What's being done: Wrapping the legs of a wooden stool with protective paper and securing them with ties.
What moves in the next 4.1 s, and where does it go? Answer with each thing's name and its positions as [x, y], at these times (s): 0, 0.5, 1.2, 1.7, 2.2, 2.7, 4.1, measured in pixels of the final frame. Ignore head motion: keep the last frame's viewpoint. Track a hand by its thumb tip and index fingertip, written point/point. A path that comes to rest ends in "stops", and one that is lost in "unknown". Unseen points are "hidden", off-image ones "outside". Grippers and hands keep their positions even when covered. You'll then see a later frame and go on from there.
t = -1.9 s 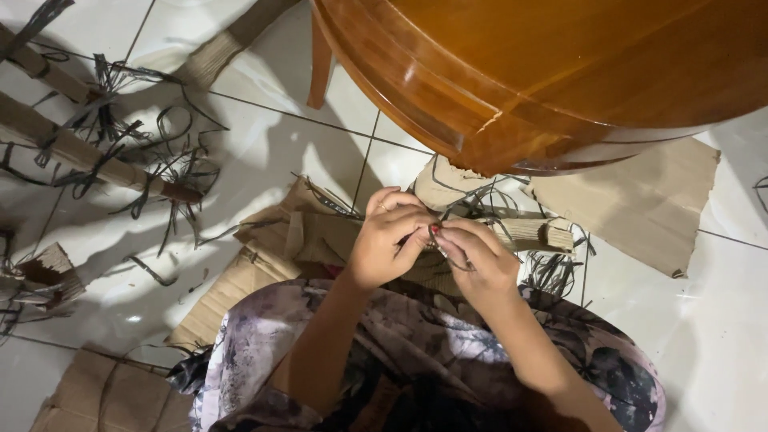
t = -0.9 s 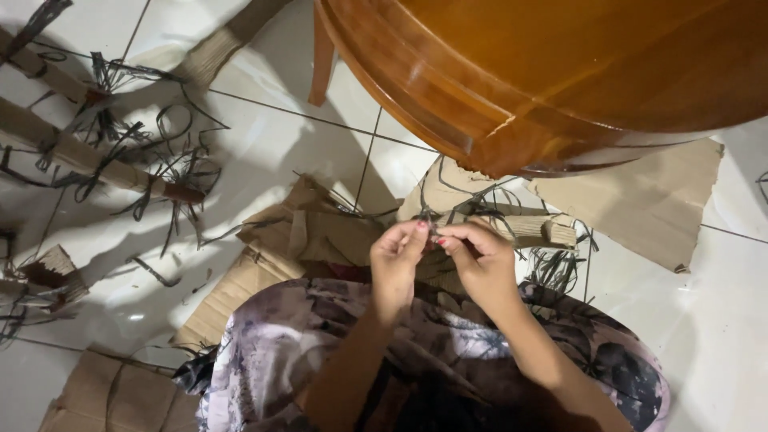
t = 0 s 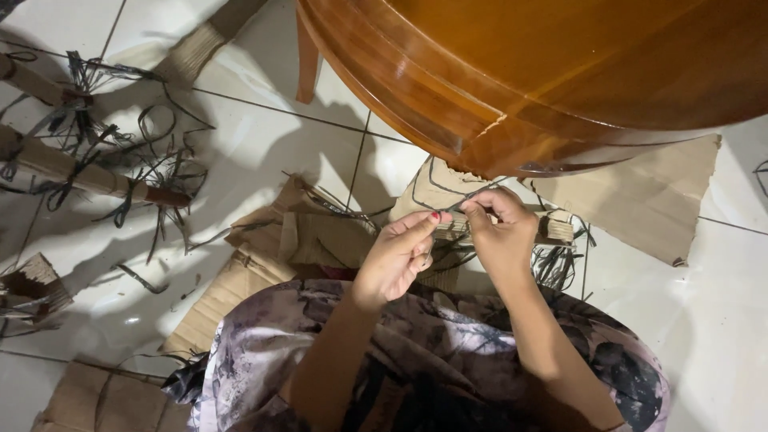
black plastic raffia tie: [454, 208] [454, 223] [443, 219] [444, 216] stops
left hand: [434, 214]/[446, 215] [444, 223]/[439, 210] [444, 220]/[445, 210] [443, 224]/[440, 211] [428, 228]/[437, 212] [435, 232]/[437, 213] [402, 233]/[393, 245]
right hand: [462, 200]/[466, 202] [460, 236]/[462, 228] [455, 229]/[441, 234] [446, 219]/[452, 213] [450, 220]/[440, 213] [446, 216]/[446, 215] [471, 190]/[476, 196]

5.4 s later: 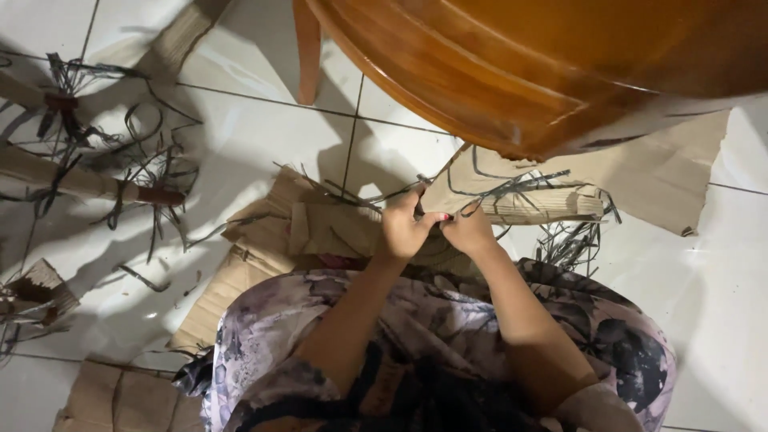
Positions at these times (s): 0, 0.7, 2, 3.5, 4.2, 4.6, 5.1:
black plastic raffia tie: hidden [436, 234] [436, 243] [426, 170] [443, 217] [447, 224] [455, 220]
left hand: [451, 211]/[429, 184] [427, 247]/[429, 232] [437, 263]/[433, 265] [427, 172]/[431, 170] [417, 221]/[421, 217] [442, 212]/[448, 212] [455, 217]/[455, 213]
right hand: [441, 221]/[454, 206] [468, 320]/[461, 306] [425, 287]/[431, 269] [491, 188]/[489, 190] [471, 226]/[466, 220] [464, 239]/[462, 235] [463, 239]/[464, 238]

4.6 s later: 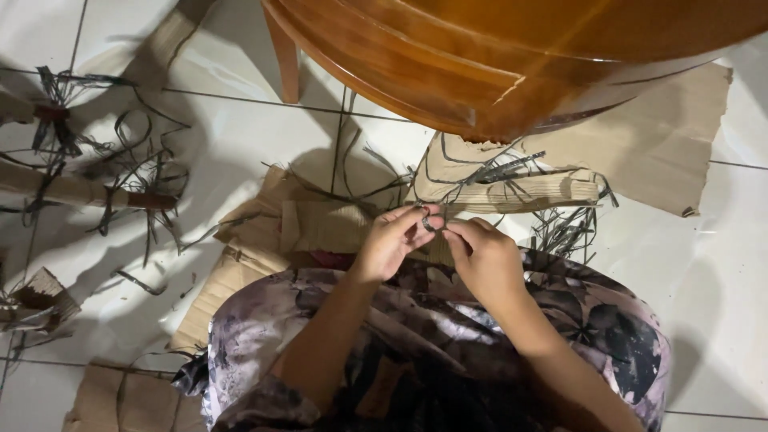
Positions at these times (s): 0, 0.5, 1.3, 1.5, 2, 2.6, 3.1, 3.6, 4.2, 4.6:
black plastic raffia tie: [432, 218] [440, 214] [435, 212] [432, 212] [426, 207] [427, 205] [429, 205] [424, 203] [413, 217] [427, 205]
left hand: [427, 207]/[434, 206] [439, 211]/[441, 206] [429, 213]/[431, 209] [426, 215]/[429, 211] [423, 216]/[430, 213] [426, 218]/[429, 230] [429, 212]/[433, 232] [419, 206]/[425, 229] [398, 181]/[409, 207] [392, 174]/[404, 193]
right hand: [449, 232]/[447, 228] [447, 233]/[448, 231] [448, 219]/[445, 215] [440, 213]/[437, 212] [429, 204]/[433, 206] [445, 204]/[443, 209] [433, 206]/[436, 212] [431, 203]/[430, 220] [415, 224]/[423, 231] [452, 206]/[455, 225]

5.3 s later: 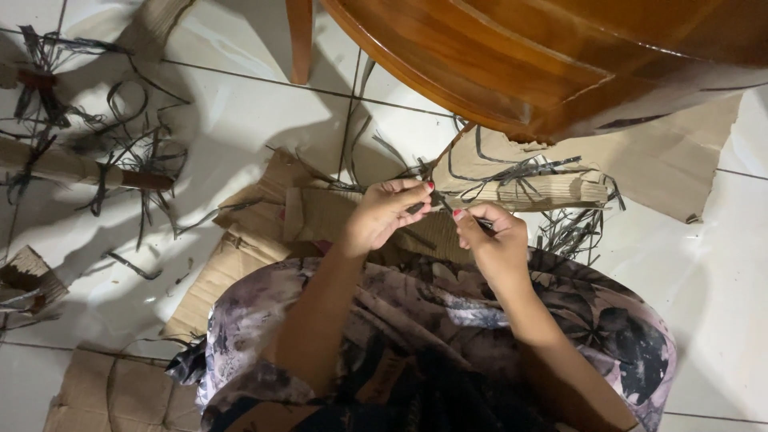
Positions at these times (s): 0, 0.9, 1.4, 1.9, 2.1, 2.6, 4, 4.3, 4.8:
black plastic raffia tie: [350, 156] [350, 156] [350, 156] [350, 156] [350, 156] [350, 156] [350, 156] [350, 156] [390, 216]
left hand: [434, 186]/[431, 186] [433, 200]/[432, 189] [429, 197]/[428, 188] [433, 199]/[431, 193] [431, 201]/[432, 193] [425, 196]/[424, 191] [423, 186]/[422, 187] [420, 181]/[419, 182] [366, 214]/[380, 202]
right hand: [457, 208]/[457, 226] [458, 202]/[443, 208] [430, 205]/[435, 199] [434, 202]/[438, 193] [437, 200]/[439, 191] [435, 200]/[444, 196] [448, 222]/[449, 216] [457, 227]/[453, 222] [435, 276]/[434, 267]

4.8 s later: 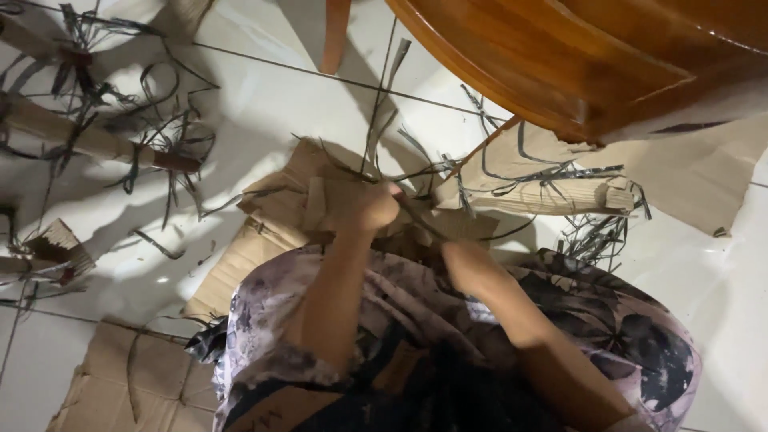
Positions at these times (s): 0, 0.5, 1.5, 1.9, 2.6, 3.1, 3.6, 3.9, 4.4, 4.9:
black plastic raffia tie: [410, 209] [421, 201] [520, 191] [508, 173] [460, 203] [465, 209] [458, 213] [457, 207] [448, 207] [448, 212]
left hand: [387, 206]/[400, 195] [417, 193]/[403, 182] [405, 176]/[392, 170] [412, 166]/[397, 157] [430, 184]/[431, 180] [454, 209]/[438, 202] [464, 212]/[459, 205] [449, 211]/[444, 203] [447, 217]/[441, 206] [449, 222]/[441, 211]
right hand: [453, 272]/[451, 263] [426, 225]/[432, 203] [622, 193]/[610, 186] [616, 154]/[614, 142] [488, 183]/[491, 179] [477, 216]/[478, 211] [445, 222]/[451, 220] [457, 212]/[464, 206] [451, 204]/[459, 206] [447, 210]/[452, 215]

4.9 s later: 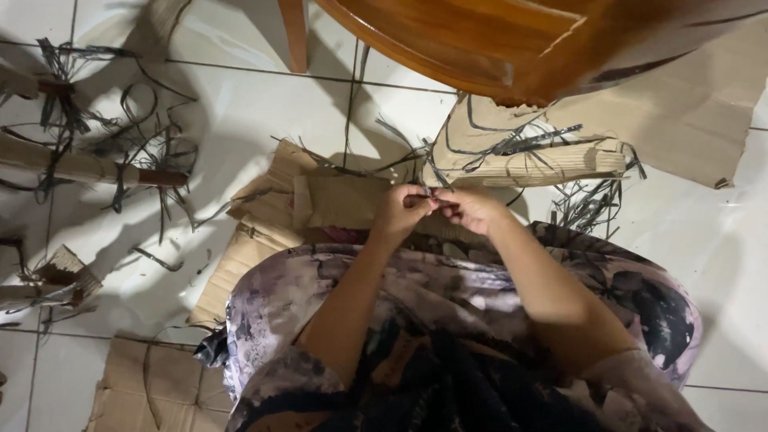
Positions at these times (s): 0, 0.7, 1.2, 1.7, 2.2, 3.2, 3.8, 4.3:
left hand: [433, 204]/[426, 194] [430, 207]/[430, 218] [413, 189]/[416, 212] [413, 188]/[418, 206] [395, 171]/[410, 176] [426, 191]/[424, 186] [427, 194]/[427, 189] [426, 196]/[420, 190]
right hand: [432, 193]/[438, 198] [440, 197]/[444, 193] [429, 201]/[442, 198] [430, 201]/[433, 206] [438, 200]/[440, 202] [434, 210]/[436, 211] [429, 202]/[425, 206] [430, 194]/[431, 191]

